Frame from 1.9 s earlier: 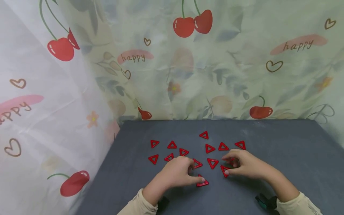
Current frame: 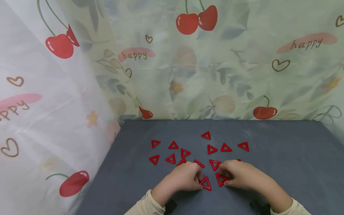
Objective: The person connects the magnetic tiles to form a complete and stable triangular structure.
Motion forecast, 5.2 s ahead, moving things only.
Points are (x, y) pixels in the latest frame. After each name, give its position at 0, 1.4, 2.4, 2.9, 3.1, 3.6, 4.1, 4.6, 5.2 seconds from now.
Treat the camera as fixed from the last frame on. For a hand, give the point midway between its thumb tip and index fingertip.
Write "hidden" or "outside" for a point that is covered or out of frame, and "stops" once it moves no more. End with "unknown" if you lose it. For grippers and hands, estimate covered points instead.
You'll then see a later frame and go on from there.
red and yellow triangular magnetic tile: (221, 179) (214, 184) (213, 181) (213, 181) (213, 181) (210, 182) (208, 183) stops
red and yellow triangular magnetic tile: hidden hidden (180, 181) (183, 180) (185, 179) (192, 176) (197, 179) (198, 180) (201, 182)
left hand: (199, 182) (200, 183) (181, 176) (183, 176) (186, 175) (194, 174) (198, 176) (197, 178) (199, 179)
right hand: (221, 179) (213, 182) (212, 179) (212, 179) (212, 179) (210, 181) (208, 181) (208, 180) (206, 182)

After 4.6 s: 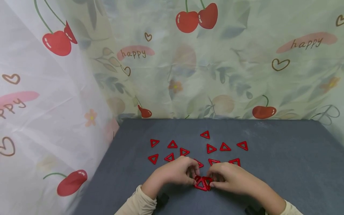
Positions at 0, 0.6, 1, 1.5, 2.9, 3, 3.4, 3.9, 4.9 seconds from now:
red and yellow triangular magnetic tile: (197, 180) (200, 181) (200, 181) (199, 181) (205, 180) (205, 180) (205, 179) (206, 180) (208, 181)
red and yellow triangular magnetic tile: (183, 164) (183, 164) (183, 164) (183, 164) (185, 169) (185, 171) (188, 176) (196, 184) (199, 185)
left hand: (196, 177) (198, 178) (198, 180) (190, 168) (183, 166) (183, 168) (184, 174) (191, 182) (194, 182)

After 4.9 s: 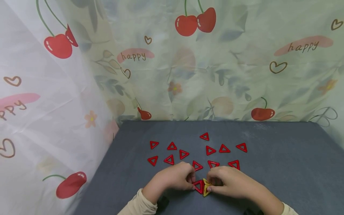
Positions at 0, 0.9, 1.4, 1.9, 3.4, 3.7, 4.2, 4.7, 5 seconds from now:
red and yellow triangular magnetic tile: (170, 160) (170, 160) (170, 160) (170, 160) (171, 160) (172, 162) (178, 168) (184, 171) (186, 172)
left hand: (193, 184) (203, 182) (204, 183) (203, 181) (171, 159) (172, 162) (177, 167) (183, 169) (184, 170)
right hand: (206, 185) (206, 185) (206, 185) (206, 185) (194, 164) (196, 164) (197, 166) (195, 168) (194, 170)

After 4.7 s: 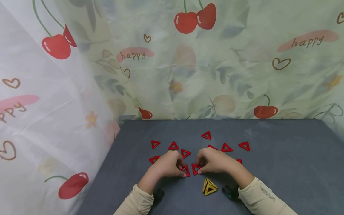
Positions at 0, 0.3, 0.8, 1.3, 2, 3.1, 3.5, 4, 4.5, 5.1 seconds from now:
red and yellow triangular magnetic tile: (186, 171) (188, 172) (188, 171) (191, 171) stops
red and yellow triangular magnetic tile: (185, 153) (185, 153) (185, 153) (185, 153) (186, 156) (187, 162) (188, 161) (190, 163) stops
left hand: (185, 169) (186, 170) (187, 170) (189, 160) (189, 157) (185, 161) (187, 158) (189, 161) (190, 163) (191, 164)

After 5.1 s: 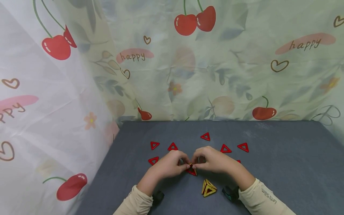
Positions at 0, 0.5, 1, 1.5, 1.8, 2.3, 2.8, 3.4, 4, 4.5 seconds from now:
red and yellow triangular magnetic tile: (154, 161) (154, 161) (154, 161) (155, 162) (155, 162) (164, 164) (175, 167) (183, 170) (187, 169) (188, 169)
left hand: (190, 164) (188, 163) (167, 149) (154, 158) (155, 160) (163, 162) (175, 166) (182, 169) (187, 165) (188, 165)

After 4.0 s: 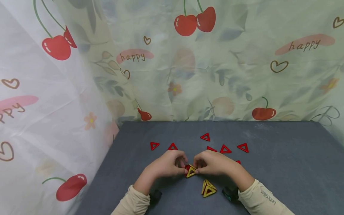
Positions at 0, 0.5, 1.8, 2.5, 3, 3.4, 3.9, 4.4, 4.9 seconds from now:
red triangular magnetic tile: (173, 148) (173, 148) (173, 148) (174, 147) (174, 147) (175, 150) (182, 154) (190, 157) (193, 158)
red triangular magnetic tile: hidden hidden (215, 166) (215, 166) (213, 165) (211, 164) (204, 161) (201, 159) (199, 158)
left hand: (187, 166) (188, 166) (183, 157) (173, 141) (174, 146) (175, 148) (182, 151) (189, 154) (192, 156)
right hand: (195, 170) (195, 170) (207, 145) (212, 159) (214, 163) (211, 163) (204, 160) (202, 158) (201, 157)

